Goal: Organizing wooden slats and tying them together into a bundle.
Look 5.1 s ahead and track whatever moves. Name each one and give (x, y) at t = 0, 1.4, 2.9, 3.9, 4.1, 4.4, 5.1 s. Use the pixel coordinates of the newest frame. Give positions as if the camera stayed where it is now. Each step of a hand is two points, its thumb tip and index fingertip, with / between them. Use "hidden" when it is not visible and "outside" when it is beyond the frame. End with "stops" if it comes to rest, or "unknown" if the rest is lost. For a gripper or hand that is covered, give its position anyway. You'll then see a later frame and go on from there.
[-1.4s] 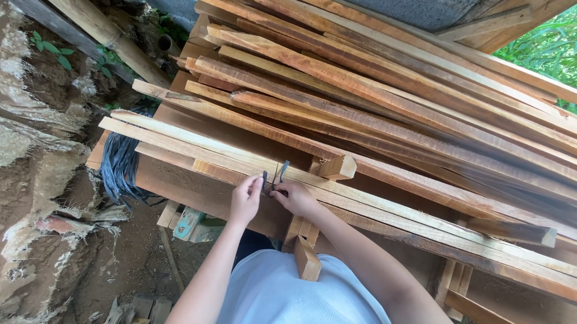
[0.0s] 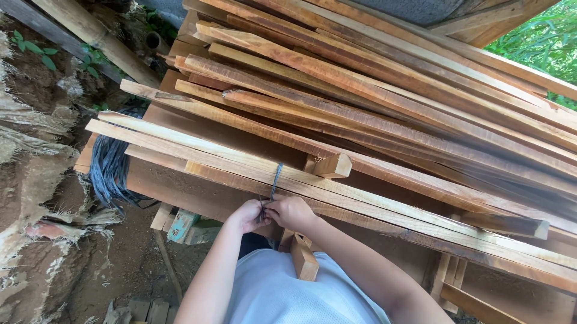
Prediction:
black plastic twine strip: (272, 191) (283, 177) (276, 162) (279, 159) (281, 162) stops
left hand: (270, 203)/(274, 205) (280, 198)/(276, 193) (275, 172)/(278, 170) (285, 182)/(287, 188) (288, 173)/(290, 178) (289, 158)/(286, 160) (278, 169)/(284, 163)
right hand: (269, 212)/(271, 210) (276, 183)/(283, 192) (289, 156)/(282, 162) (284, 162)/(281, 155) (288, 166)/(282, 160) (287, 171)/(284, 171) (289, 161)/(289, 172)

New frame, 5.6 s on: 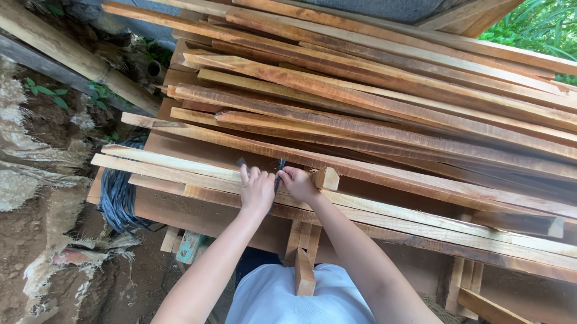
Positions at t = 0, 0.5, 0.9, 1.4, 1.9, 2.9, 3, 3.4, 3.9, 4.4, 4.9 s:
black plastic twine strip: (278, 178) (276, 180) (275, 179) (273, 190) (276, 190) (281, 174) (281, 175) (279, 184) stops
left hand: (268, 181)/(269, 182) (279, 185)/(277, 183) (276, 181)/(276, 182) (276, 183)/(276, 183) (278, 183)/(276, 181) (279, 179)/(273, 192) (281, 179)/(272, 193) (277, 193)/(270, 208) (277, 191)/(269, 207) (276, 192)/(274, 208) (274, 189)/(268, 207)
right hand: (280, 173)/(280, 185) (281, 171)/(282, 182) (278, 175)/(284, 173) (283, 184)/(276, 179) (286, 187)/(283, 190) (282, 168)/(278, 173) (283, 166)/(279, 173) (277, 170)/(281, 172) (277, 169)/(282, 172) (276, 161)/(273, 173) (275, 162)/(272, 172)

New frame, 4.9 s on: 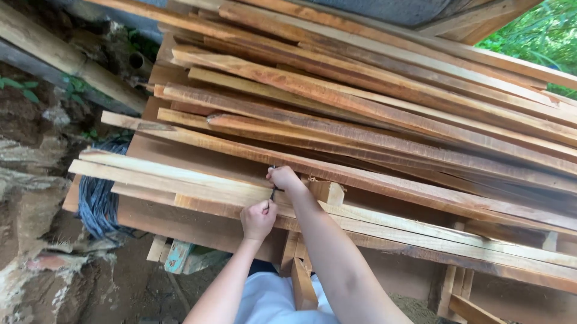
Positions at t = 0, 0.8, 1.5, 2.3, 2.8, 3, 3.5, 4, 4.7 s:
left hand: (271, 201)/(265, 219) (270, 181)/(271, 188) (274, 188)/(273, 193) (274, 198)/(273, 206) (273, 195)/(273, 202) (274, 193)/(273, 201) (277, 197)/(274, 204) (278, 196)/(277, 201) (255, 166)/(261, 177)
right hand: (271, 169)/(267, 178) (277, 166)/(273, 176) (275, 165)/(271, 175) (274, 185)/(279, 187) (274, 173)/(277, 174) (274, 167)/(276, 182) (274, 188)/(274, 188) (277, 183)/(277, 191) (271, 193)/(269, 191)

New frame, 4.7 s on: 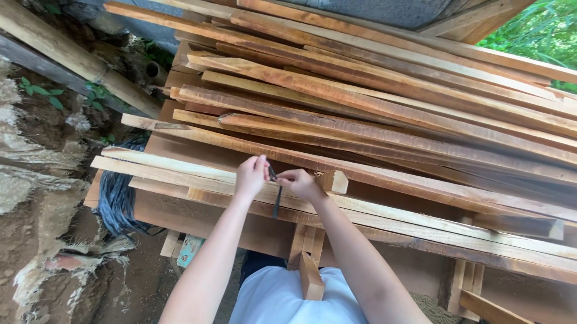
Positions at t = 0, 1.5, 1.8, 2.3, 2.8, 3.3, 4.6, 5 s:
black plastic twine strip: (277, 184) (284, 177) (285, 178) (285, 174) (284, 175) (285, 175) (283, 183) (284, 180)
left hand: (263, 157)/(269, 168) (280, 183)/(282, 174) (274, 183)/(278, 181) (281, 183)/(280, 181) (281, 182)/(278, 178) (278, 179)/(278, 178) (281, 175)/(279, 176) (286, 165)/(280, 164)
right hand: (279, 183)/(277, 181) (284, 175)/(282, 185) (285, 174)/(282, 184) (286, 175)/(284, 185) (285, 176)/(282, 182) (281, 178)/(290, 174) (287, 179)/(291, 180) (288, 186)/(293, 190)

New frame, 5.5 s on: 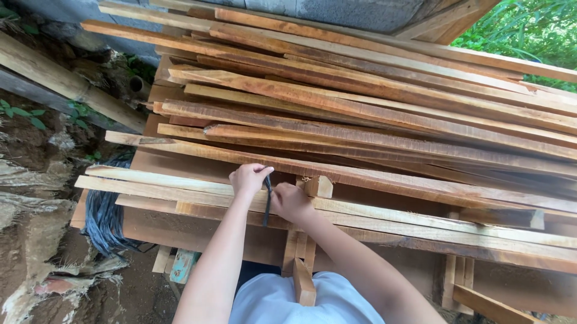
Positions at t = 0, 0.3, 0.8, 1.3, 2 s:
left hand: (273, 170)/(267, 170) (269, 169)/(263, 166) (266, 188)/(266, 184) (270, 191)/(269, 189) (274, 188)/(270, 188)
right hand: (273, 197)/(278, 199) (267, 179)/(268, 180) (272, 177)/(269, 182) (270, 180)/(269, 184) (273, 171)/(268, 178)

